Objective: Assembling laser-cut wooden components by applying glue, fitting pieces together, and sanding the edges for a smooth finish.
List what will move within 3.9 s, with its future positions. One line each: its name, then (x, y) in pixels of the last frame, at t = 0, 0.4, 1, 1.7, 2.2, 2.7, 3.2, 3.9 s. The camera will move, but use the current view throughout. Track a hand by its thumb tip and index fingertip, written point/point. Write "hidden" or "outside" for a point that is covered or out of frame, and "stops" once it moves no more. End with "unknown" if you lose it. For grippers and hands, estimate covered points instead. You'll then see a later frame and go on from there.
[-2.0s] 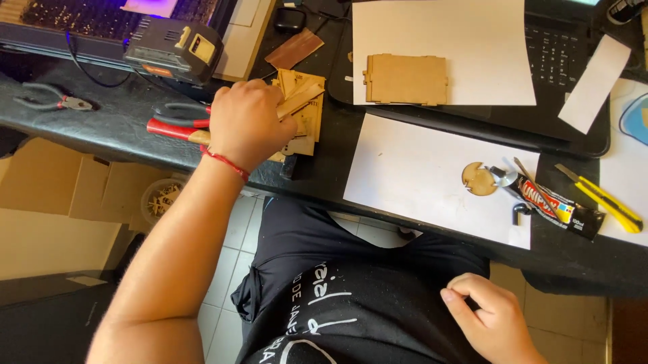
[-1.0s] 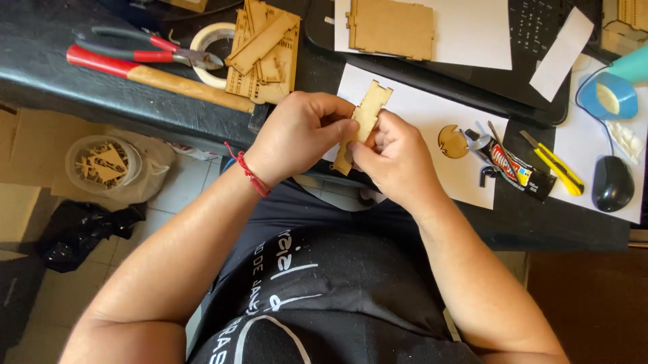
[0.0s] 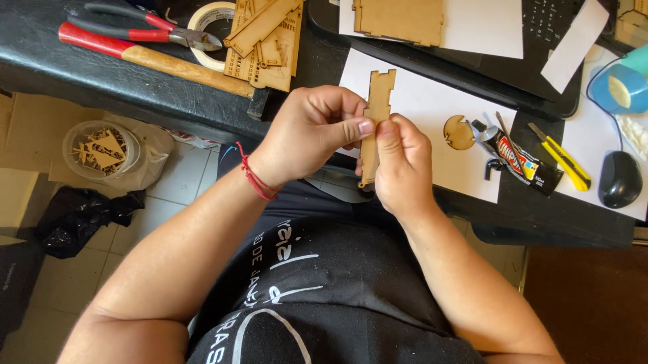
wooden strip with ring tab: (375, 128) (376, 127) (414, 124) (359, 160) (371, 200) (348, 168) (313, 185) (199, 192)
yellow utility knife: (562, 159) (562, 159) (562, 159) (562, 159) (562, 159) (553, 146) (417, 149) (267, 149)
thin wooden offcut: hidden (361, 134) (201, 180) hidden hidden hidden hidden hidden
left hand: (373, 125)/(369, 125) (373, 123)/(372, 123) (199, 179)/(201, 169) (268, 181)/(275, 174) (352, 201)/(369, 176) (341, 159)/(341, 167) (304, 151)/(301, 186) (179, 159)/(190, 193)
right hand: (385, 118)/(370, 146) (387, 114)/(366, 142) (425, 118)/(416, 143) (363, 146)/(351, 177) (381, 214)/(365, 231) (552, 159)/(561, 155) (425, 157)/(426, 126) (253, 143)/(239, 129)

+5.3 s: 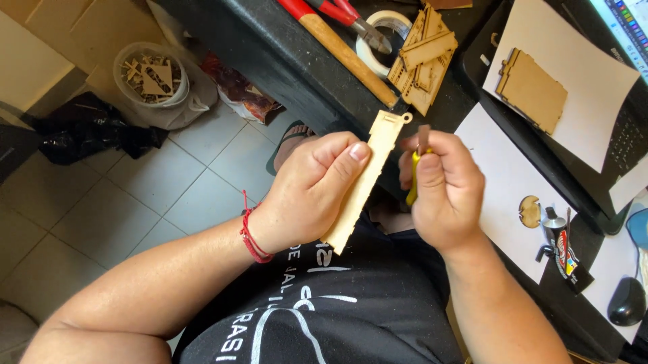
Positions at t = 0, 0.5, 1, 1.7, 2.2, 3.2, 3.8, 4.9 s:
wooden strip with ring tab: (364, 182) (351, 173) (347, 178) (347, 181) (345, 183) (347, 179) (346, 163) (349, 187)
yellow utility knife: (418, 167) (375, 184) (386, 164) (379, 167) (361, 187) (355, 198) (328, 237) (403, 140)
left hand: (366, 146)/(354, 182) (352, 143)/(344, 177) (348, 145)/(325, 175) (349, 151)/(320, 179) (347, 155)/(324, 182) (349, 147)/(322, 175) (341, 133)/(320, 164) (347, 151)/(328, 183)
right hand: (425, 158)/(409, 147) (380, 177)/(367, 170) (397, 160)/(385, 154) (388, 167)/(381, 160) (371, 188)/(362, 182) (371, 199)/(365, 192) (340, 236)/(335, 228) (414, 149)/(409, 152)

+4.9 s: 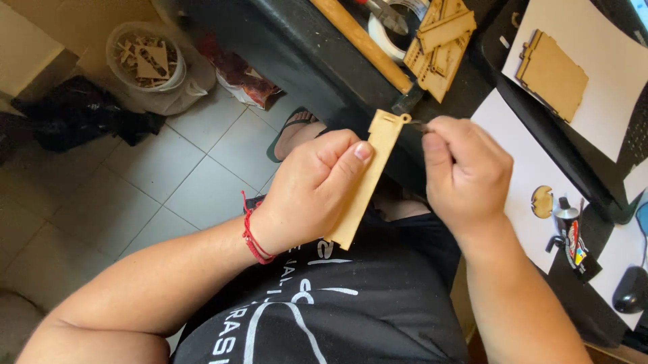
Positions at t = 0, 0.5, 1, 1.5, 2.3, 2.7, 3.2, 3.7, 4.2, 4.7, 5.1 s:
wooden strip with ring tab: (366, 180) (277, 166) (316, 174) (290, 152) (255, 109) (283, 99) (285, 98) (277, 90) (286, 106) (335, 121) (386, 178)
yellow utility knife: (431, 131) (647, 260) (597, 251) (609, 260) stops
reddish-brown sandpaper piece: outside outside outside outside outside (308, 92) (295, 95) (291, 87) (303, 84) (363, 161) (403, 213)
left hand: (364, 142)/(343, 176) (285, 152)/(279, 116) (310, 174)/(311, 167) (288, 165)/(278, 145) (261, 119)/(231, 115) (276, 95)/(266, 100) (281, 100)/(271, 104) (271, 93)/(264, 90) (284, 107)/(275, 104) (327, 126)/(334, 117) (397, 204)/(386, 169)
right hand: (435, 139)/(428, 142) (644, 266)/(644, 252) (611, 256)/(616, 242) (496, 15)/outside outside (319, 118)/(306, 94) (307, 94)/(314, 127) (282, 79)/(284, 112) (307, 78)/(312, 107) (451, 86)/(409, 88) (413, 181)/(424, 205)

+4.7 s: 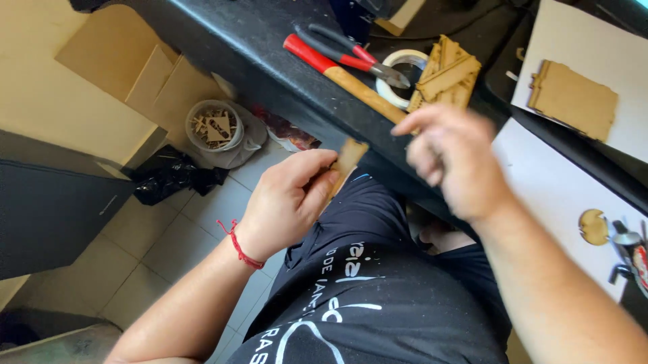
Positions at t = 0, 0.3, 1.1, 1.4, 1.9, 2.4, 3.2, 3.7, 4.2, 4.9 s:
wooden strip with ring tab: (342, 170) (393, 214) (555, 117) (576, 83) stops
wooden strip with round knob: (449, 78) (449, 78) (449, 78) (449, 78) (449, 78) (449, 78) (449, 78) (449, 78) (463, 68) (516, 166)
reddish-brown sandpaper piece: (380, 201) (429, 246) (542, 302) (580, 321) (567, 213) (520, 193) (518, 192) (527, 194) (528, 206) (510, 222)
left hand: (332, 175)/(338, 167) (405, 237)/(394, 206) (529, 112)/(544, 104) (549, 82)/(562, 73) (537, 184)/(502, 176) (451, 210)/(416, 204) (458, 214)/(403, 209) (429, 111)/(424, 87) (448, 81)/(435, 72) (492, 169)/(485, 169)
right hand: (436, 132)/(401, 137) (413, 215)/(430, 237) (597, 275)/(549, 277) (578, 282)/(550, 272) (564, 192)/(553, 189) (525, 173)/(511, 167) (513, 174)/(512, 165) (524, 166)/(514, 165) (518, 176)/(502, 172) (494, 170)/(483, 194)

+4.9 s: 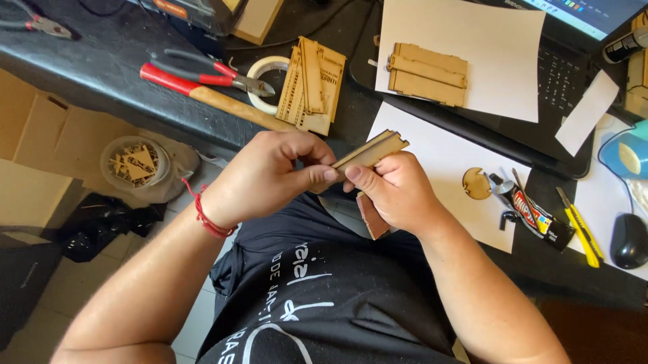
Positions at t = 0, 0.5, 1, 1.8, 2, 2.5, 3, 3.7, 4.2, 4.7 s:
wooden strip with round knob: (364, 159) (351, 183) (338, 193) (290, 203) (302, 202) (314, 214) (290, 230) (305, 220) (324, 181) (351, 191)
yellow utility knife: (580, 231) (580, 231) (580, 231) (580, 231) (580, 231) (580, 231) (580, 231) (580, 231) (573, 219) (626, 226)
reddish-brown sandpaper piece: (372, 212) (375, 229) (352, 233) hidden hidden hidden (303, 256) (414, 175) stops
thin wooden offcut: (359, 151) (355, 172) (318, 186) (243, 215) (198, 181) hidden hidden hidden hidden hidden
left hand: (338, 168)/(335, 169) (329, 194)/(329, 189) (314, 196)/(315, 182) (243, 208)/(249, 196) (207, 196)/(192, 198) (146, 204)/(152, 212) (265, 224)/(276, 178) (298, 203)/(312, 185) (330, 200)/(336, 206) (348, 191)/(353, 215)
right hand: (347, 167)/(346, 190) (337, 191)/(338, 204) (322, 199)/(323, 192) (272, 208)/(276, 176) (289, 215)/(288, 194) (296, 213)/(297, 205) (281, 232)/(275, 220) (437, 152)/(435, 137) (581, 228)/(587, 223) (626, 220)/(608, 208)

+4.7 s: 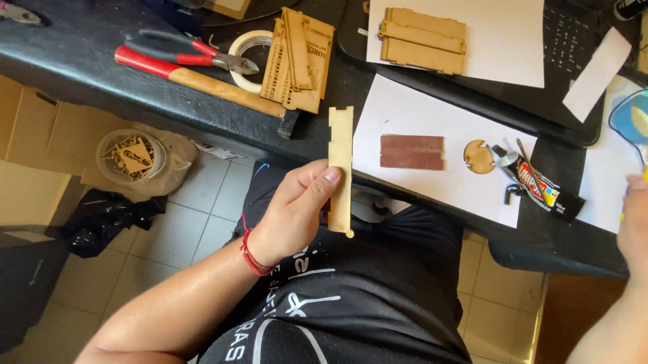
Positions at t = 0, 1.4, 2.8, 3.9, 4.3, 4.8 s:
wooden strip with round knob: (340, 171) (289, 179) (299, 209) (332, 191) (347, 184) (313, 201)
yellow utility knife: (638, 192) (327, 179) (350, 171) (408, 170) (422, 192) (366, 242)
left hand: (336, 171)/(344, 196) (266, 160)/(284, 184) (284, 191)/(296, 215) (308, 228)/(309, 211) (295, 204)/(295, 193) (293, 186)/(311, 173)
right hand: (638, 186)/(618, 175) (326, 189)/(321, 166) (349, 176)/(340, 156) (378, 161)/(385, 167) (402, 181)/(412, 192) (334, 246)/(357, 251)

